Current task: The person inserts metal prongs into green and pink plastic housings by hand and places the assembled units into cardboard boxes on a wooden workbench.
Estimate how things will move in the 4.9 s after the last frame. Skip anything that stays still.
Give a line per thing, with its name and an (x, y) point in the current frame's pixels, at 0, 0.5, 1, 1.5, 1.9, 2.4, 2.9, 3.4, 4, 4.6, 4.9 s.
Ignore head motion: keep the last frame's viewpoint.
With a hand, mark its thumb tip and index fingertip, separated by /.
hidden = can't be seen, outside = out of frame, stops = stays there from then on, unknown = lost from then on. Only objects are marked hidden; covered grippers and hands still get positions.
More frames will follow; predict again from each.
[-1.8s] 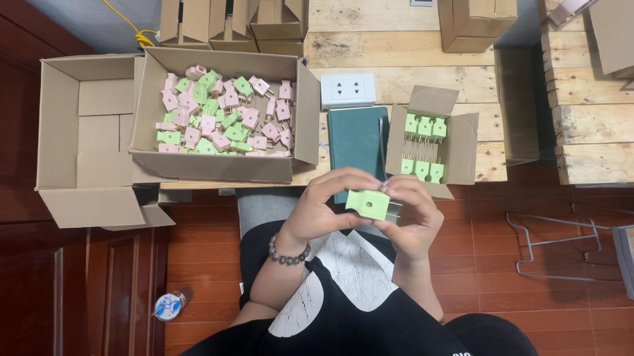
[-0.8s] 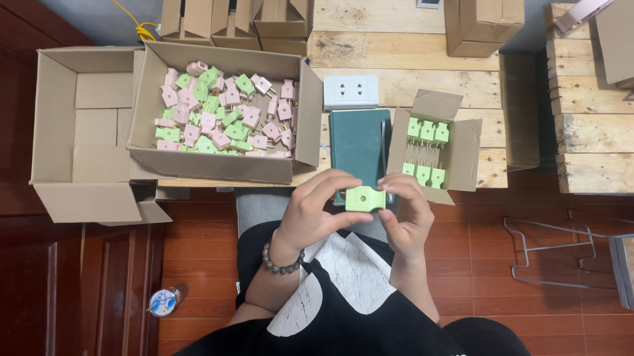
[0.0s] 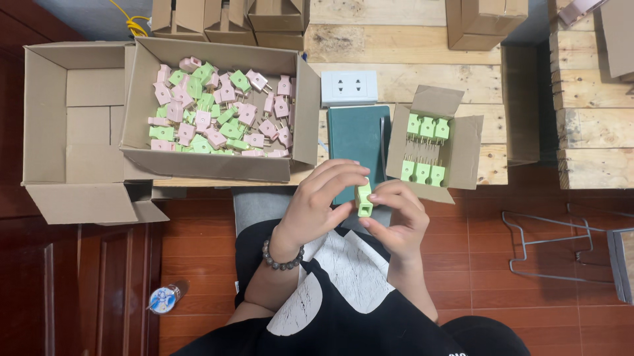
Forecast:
green plastic plug: (364, 198) (365, 198) (370, 192) (367, 195) (376, 213) (380, 205) (372, 204) (378, 204) (371, 212) (372, 203) (376, 204)
left hand: (362, 201)/(369, 182) (362, 215)/(356, 183) (359, 195)/(364, 189) (359, 207)/(356, 173) (376, 219)/(384, 197) (368, 220)/(364, 174) (363, 204)/(367, 197) (370, 220)/(367, 187) (376, 223)/(380, 200) (369, 213)/(355, 194) (365, 209)/(365, 201)
right hand: (359, 216)/(371, 198) (385, 206)/(377, 197) (378, 204)/(383, 188) (374, 206)/(385, 190) (361, 207)/(374, 183) (388, 212)/(396, 196) (372, 224)/(389, 211) (387, 211)/(396, 192) (365, 216)/(366, 183) (391, 206)/(385, 194) (385, 216)/(391, 209)

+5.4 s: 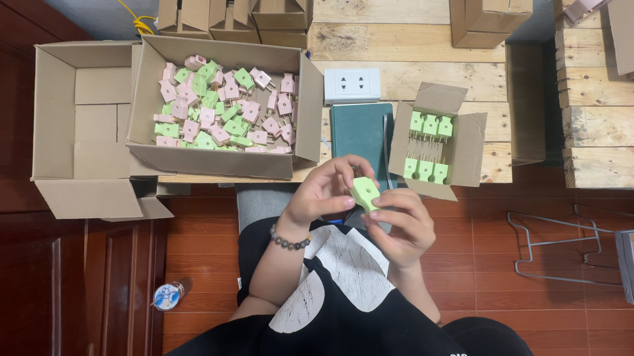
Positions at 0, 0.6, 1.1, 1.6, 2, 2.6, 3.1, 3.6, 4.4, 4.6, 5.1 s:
green plastic plug: (366, 194) (378, 192) (376, 190) (375, 195) (374, 200) (370, 185) (371, 181) (339, 76) (351, 67) (354, 65) (361, 62)
left hand: (356, 200)/(351, 187) (365, 205)/(365, 183) (369, 205)/(367, 163) (369, 204)/(375, 186) (372, 206)/(379, 182) (367, 195)/(375, 166) (365, 191)/(372, 164) (338, 89)/(335, 70) (344, 70)/(344, 73) (356, 71)/(352, 56) (361, 68)/(365, 69)
right hand: (361, 214)/(371, 215) (385, 197)/(400, 181) (383, 206)/(402, 192) (388, 199)/(395, 186) (383, 192)/(374, 171) (377, 197)/(385, 167) (379, 193)/(374, 171) (338, 121)/(346, 100) (339, 109)/(354, 82) stops

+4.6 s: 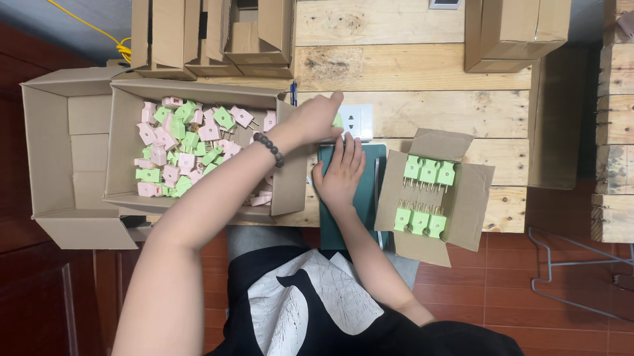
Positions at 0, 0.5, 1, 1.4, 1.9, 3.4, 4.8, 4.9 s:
green plastic plug: (338, 121) (345, 118) (353, 115) (360, 113) hidden hidden (393, 224) (416, 212)
left hand: (340, 129)/(336, 110) (346, 123)/(351, 122) (356, 117)/(356, 117) (367, 124)/(356, 107) (346, 121)/(352, 124) (331, 115)/(334, 118) (343, 225)/(350, 203) (342, 215)/(347, 199)
right hand: (323, 163)/(338, 137) (323, 165)/(339, 138) (321, 169)/(338, 145) (322, 167)/(338, 142) (323, 166)/(340, 139) (322, 167)/(338, 138) (399, 233)/(400, 220) (422, 219)/(423, 208)

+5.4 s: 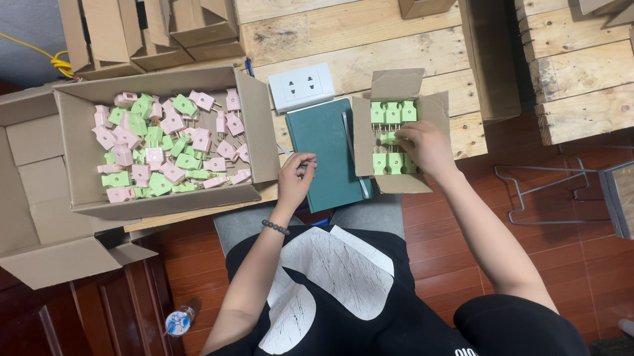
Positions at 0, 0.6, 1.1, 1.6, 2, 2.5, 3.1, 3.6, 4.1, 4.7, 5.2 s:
green plastic plug: (389, 138) (387, 138) (386, 140) (386, 139) (387, 138) (387, 141) (387, 141) (370, 137) (332, 171) (336, 176) (336, 176)
small cardboard box of green plugs: (398, 134) (398, 134) (398, 134) (398, 134) (398, 134) (398, 134) (397, 136) (377, 133) (334, 167) (335, 174) (340, 169)
left hand: (310, 164)/(314, 157) (310, 163)/(314, 157) (310, 164)/(314, 158) (311, 163)/(314, 158) (311, 163)/(314, 157) (318, 154)/(321, 146) (364, 124)/(366, 130) (341, 148)/(342, 145) (320, 208)/(318, 201) (286, 224)/(265, 194) (317, 195)/(310, 163)
right hand: (399, 142)/(398, 136) (399, 134)/(399, 135) (398, 136)/(398, 135) (399, 135)/(399, 137) (401, 134)/(400, 133) (414, 196)/(420, 195) (415, 176)/(415, 174) (414, 167)/(414, 165) (382, 167)/(379, 168) (397, 193)/(386, 169) (366, 199)/(366, 180)

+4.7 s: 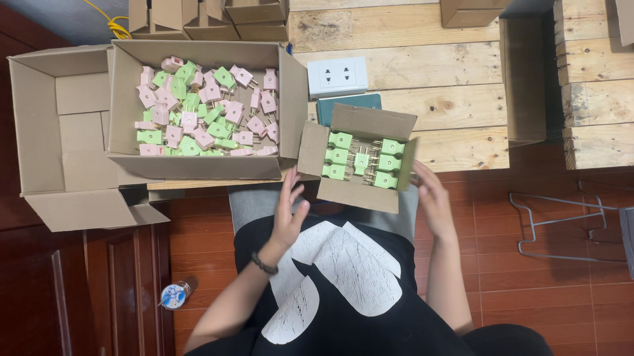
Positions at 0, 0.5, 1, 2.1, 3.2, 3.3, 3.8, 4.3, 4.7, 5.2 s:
small cardboard box of green plugs: (363, 159) (367, 155) (368, 160) (369, 181) outside outside outside stops
small empty cardboard box: (257, 10) (257, 10) (257, 10) (257, 10) (257, 10) (257, 10) (257, 10) outside (447, 139) (443, 141)
left hand: (307, 201)/(291, 170) (340, 179)/(339, 146) (340, 163)/(345, 129) (331, 201)/(344, 177) (323, 184)/(325, 163) (322, 183)/(327, 167) (324, 189)/(329, 173) (327, 193)/(331, 176) (324, 190)/(329, 175) (440, 149)/(447, 146)
right hand: (421, 185)/(411, 164) (388, 189)/(390, 172) (386, 178)/(429, 135) (408, 192)/(398, 189) outside/(390, 18) (391, 6)/(390, 22) outside outside/(407, 26) (484, 154)/(478, 161) (444, 149)/(445, 133)

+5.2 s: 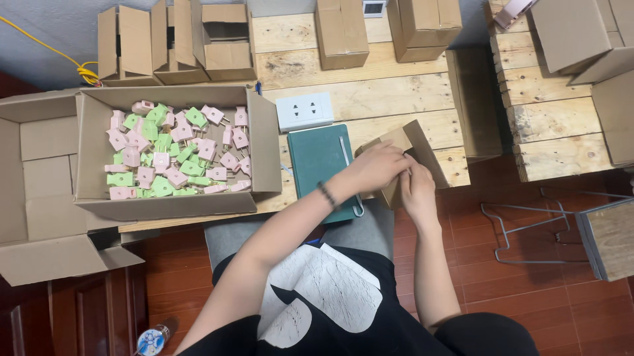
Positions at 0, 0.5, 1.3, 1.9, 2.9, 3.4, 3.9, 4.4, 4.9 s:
small empty cardboard box: (404, 163) (402, 171) (391, 169) (396, 157) (385, 170) stops
pink plastic plug: (207, 149) (207, 149) (207, 149) (207, 149) (272, 189) (322, 220) (324, 223) (330, 232) (328, 237)
left hand: (402, 170)/(407, 168) (378, 167)/(378, 169) (346, 167)/(377, 131) (365, 160)/(372, 135) (224, 154)/(217, 148) (294, 242)/(289, 230) (296, 236)/(295, 224) (309, 255)/(302, 234) (302, 256)/(297, 235)
right hand: (405, 171)/(405, 156) (404, 188)/(409, 183) (389, 214)/(410, 187) (386, 204)/(406, 187) (345, 234)/(348, 219) (316, 237)/(326, 202) (325, 240)/(334, 214) (336, 250)/(334, 222) (330, 258)/(337, 228)

